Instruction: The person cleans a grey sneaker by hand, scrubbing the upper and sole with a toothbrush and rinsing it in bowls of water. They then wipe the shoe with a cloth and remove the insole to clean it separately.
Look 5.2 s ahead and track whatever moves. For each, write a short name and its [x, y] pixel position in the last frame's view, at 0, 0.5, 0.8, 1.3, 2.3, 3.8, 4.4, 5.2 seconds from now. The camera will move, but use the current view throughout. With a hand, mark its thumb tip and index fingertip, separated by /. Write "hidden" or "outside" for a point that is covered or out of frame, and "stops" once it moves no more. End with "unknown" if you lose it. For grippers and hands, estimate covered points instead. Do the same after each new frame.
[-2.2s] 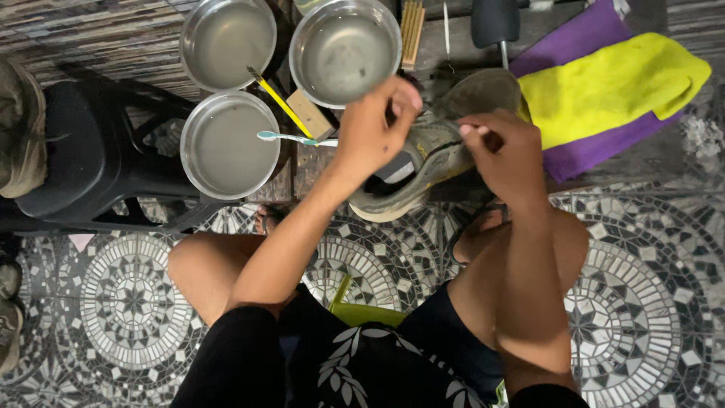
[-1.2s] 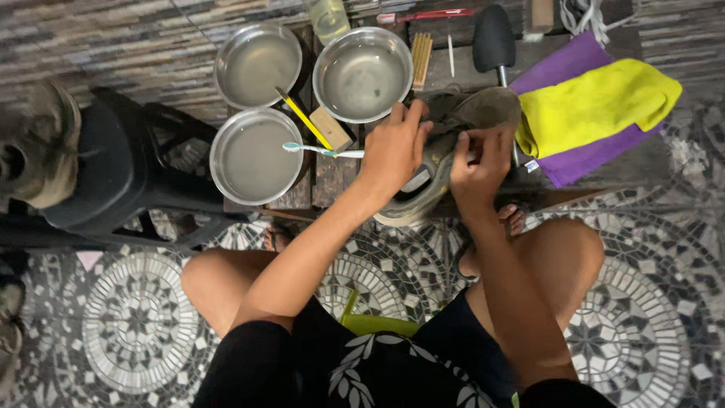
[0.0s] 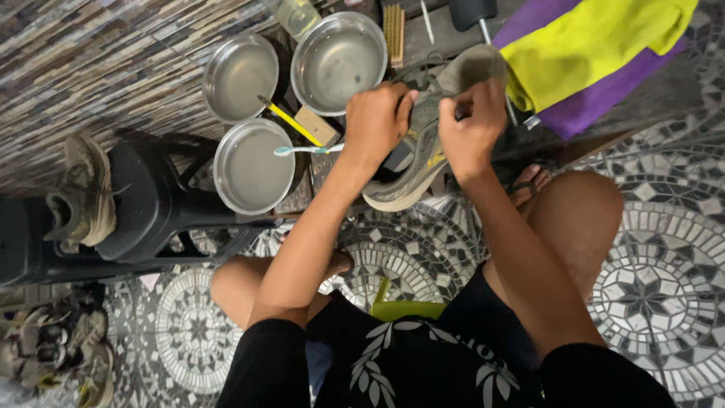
dark grey shoelace: [428, 96] [419, 90] [441, 91] [427, 85] [438, 88] [427, 90] [419, 86] [458, 87]
right hand: [458, 105]/[465, 111] [429, 98]/[435, 99] [468, 82]/[467, 92] [424, 93]/[441, 88] [454, 85]/[466, 75] [442, 92]/[444, 72] [428, 97]/[437, 100] [520, 73]/[525, 80]

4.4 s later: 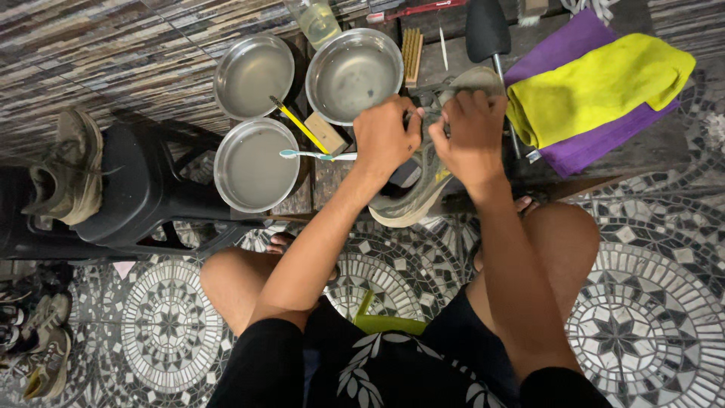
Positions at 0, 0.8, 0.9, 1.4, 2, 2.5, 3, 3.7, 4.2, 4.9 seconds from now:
grey sneaker: [431, 153] [440, 150] [440, 144] [432, 149] [438, 149] [439, 146] [430, 132] [431, 137] [426, 144] [442, 145]
dark grey shoelace: [435, 108] [473, 114] [479, 107] [434, 112] [442, 118] [459, 110] [472, 99] [447, 120] [432, 112] [454, 111]
left hand: [418, 116]/[414, 118] [425, 109]/[419, 119] [423, 111]/[421, 114] [418, 107]/[417, 115] [419, 106]/[420, 114] [414, 104]/[412, 112] [415, 118]/[411, 116] [417, 137]/[414, 103] [422, 132]/[431, 100] [427, 144]/[423, 111]
right hand: [442, 118]/[451, 123] [535, 108]/[539, 116] [508, 107]/[532, 85] [436, 118]/[447, 118] [453, 112]/[451, 128] [526, 106]/[528, 118] [525, 101]/[524, 107] [458, 124]/[461, 125] [434, 119]/[437, 110] [470, 90]/[467, 96]

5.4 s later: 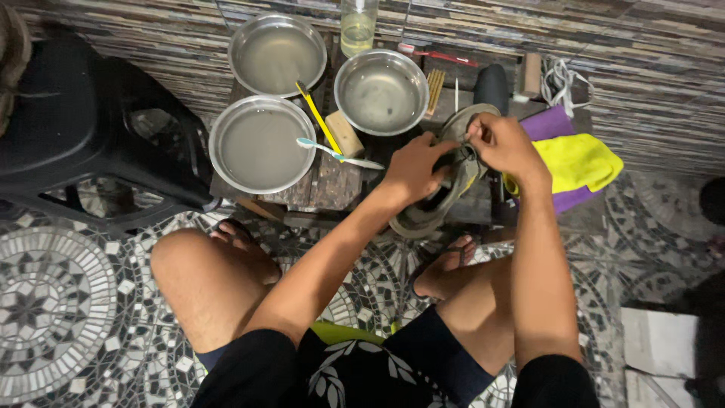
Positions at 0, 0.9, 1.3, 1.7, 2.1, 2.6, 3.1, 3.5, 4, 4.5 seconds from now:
grey sneaker: [451, 170] [450, 176] [456, 171] [463, 172] [467, 169] [464, 169] [466, 169] [469, 172] [469, 171] [476, 168]
dark grey shoelace: [467, 143] [472, 132] [483, 149] [463, 141] [466, 142] [467, 134] [480, 129] [466, 132] [483, 131] [504, 137]
left hand: [445, 167]/[456, 147] [498, 96]/[485, 92] [468, 227]/[453, 228] [455, 223]/[447, 216] [455, 192]/[441, 188] [445, 201]/[424, 195] [446, 199]/[424, 196] [446, 201]/[423, 198] [442, 204]/[420, 200] [441, 207]/[419, 202]
right hand: [471, 140]/[470, 136] [474, 139]/[470, 139] [480, 133]/[476, 138] [484, 126]/[485, 125] [483, 136]/[472, 127] [494, 117]/[488, 117] [485, 123]/[487, 118] [490, 116]/[485, 120] [495, 132]/[484, 115] [546, 114]/[542, 108]

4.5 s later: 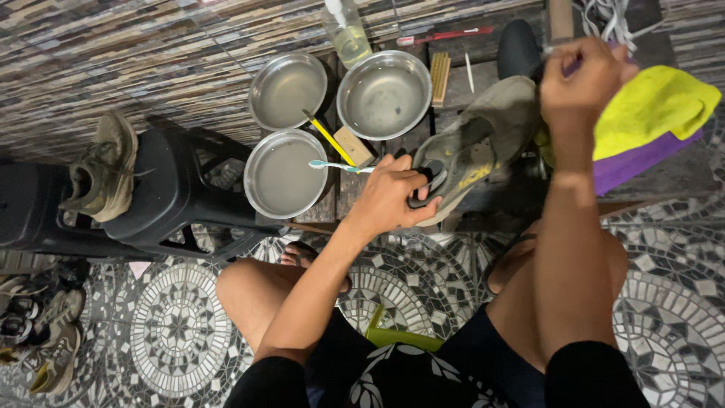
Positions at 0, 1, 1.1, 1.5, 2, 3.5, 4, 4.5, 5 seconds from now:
grey sneaker: [470, 150] [465, 154] [462, 155] [455, 160] [476, 152] [478, 137] [482, 141] [473, 151] [474, 153]
dark grey shoelace: [515, 102] [505, 96] [480, 102] [471, 115] [565, 99] [541, 102] [540, 107] [518, 128] [559, 97]
left hand: [439, 200]/[414, 199] [439, 199]/[416, 195] [442, 202]/[416, 195] [440, 202]/[416, 196] [439, 205]/[417, 200] [442, 183]/[433, 153] [416, 161]/[435, 149] [405, 150]/[423, 160] [397, 152]/[416, 166]
right hand: [562, 60]/[554, 55] [532, 80]/[517, 60] [496, 99]/[478, 89] [482, 112]/[487, 112] [652, 44]/[641, 46] [431, 169]/[430, 158] [403, 219]/[405, 207] [513, 129]/[514, 127] [625, 89]/[627, 86]

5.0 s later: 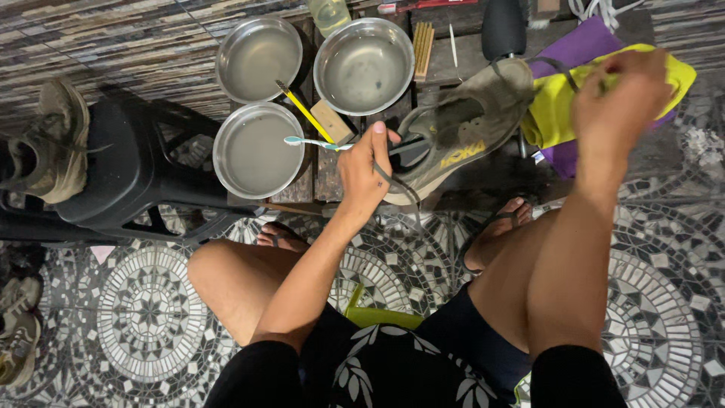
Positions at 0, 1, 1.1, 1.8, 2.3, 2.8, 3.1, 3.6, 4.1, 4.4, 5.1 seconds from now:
grey sneaker: [457, 130] [453, 129] [452, 129] [450, 124] [446, 118] [443, 114] [449, 121] [433, 112] [432, 110] [428, 112] [412, 110]
dark grey shoelace: [542, 74] [532, 75] [566, 71] [541, 70] [554, 71] [561, 76] [567, 71] [536, 69] [570, 69] [495, 54] [512, 80]
left hand: [378, 128]/[397, 143] [373, 120]/[394, 138] [375, 121]/[394, 140] [371, 122]/[390, 141] [360, 126]/[380, 148] [355, 124]/[377, 148] [364, 131]/[381, 151] [354, 117]/[372, 140] [390, 115]/[382, 137] [392, 124]/[382, 147] [388, 132]/[382, 157]
right hand: [606, 67]/[608, 63] [525, 99]/[516, 74] [490, 114]/[490, 103] [536, 87]/[542, 56] [582, 71]/[574, 61] [585, 75]/[578, 71] [522, 101]/[517, 95] [552, 52]/[557, 49] outside [493, 53]/[485, 40] [511, 93]/[508, 83]

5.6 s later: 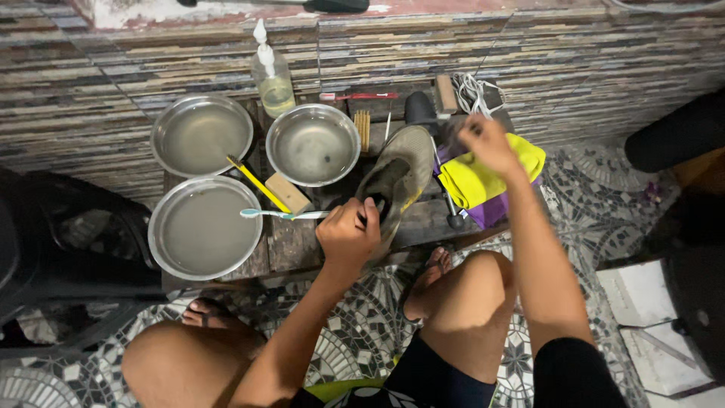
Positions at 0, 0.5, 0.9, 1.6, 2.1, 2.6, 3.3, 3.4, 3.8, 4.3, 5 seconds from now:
grey sneaker: [394, 187] [399, 181] [403, 176] [400, 175] [383, 179] [373, 183] [378, 180] stops
dark grey shoelace: [455, 136] [534, 12] [481, 79] [474, 90] [457, 102] stops
left hand: [369, 200]/[363, 223] [368, 200]/[361, 225] [371, 199]/[365, 223] [370, 198]/[366, 222] [385, 234]/[368, 228] [383, 250]/[377, 242] [373, 249]/[370, 234] [370, 247]/[368, 233] [373, 246]/[363, 219] stops
right hand: [459, 135]/[460, 135] outside [485, 72]/[492, 75] [462, 102]/[464, 88] [380, 210]/[388, 182] [400, 156]/[408, 138] [389, 168]/[396, 168] [376, 202]/[388, 201] [379, 239]/[363, 216] [383, 239]/[367, 212] [386, 235]/[368, 212]

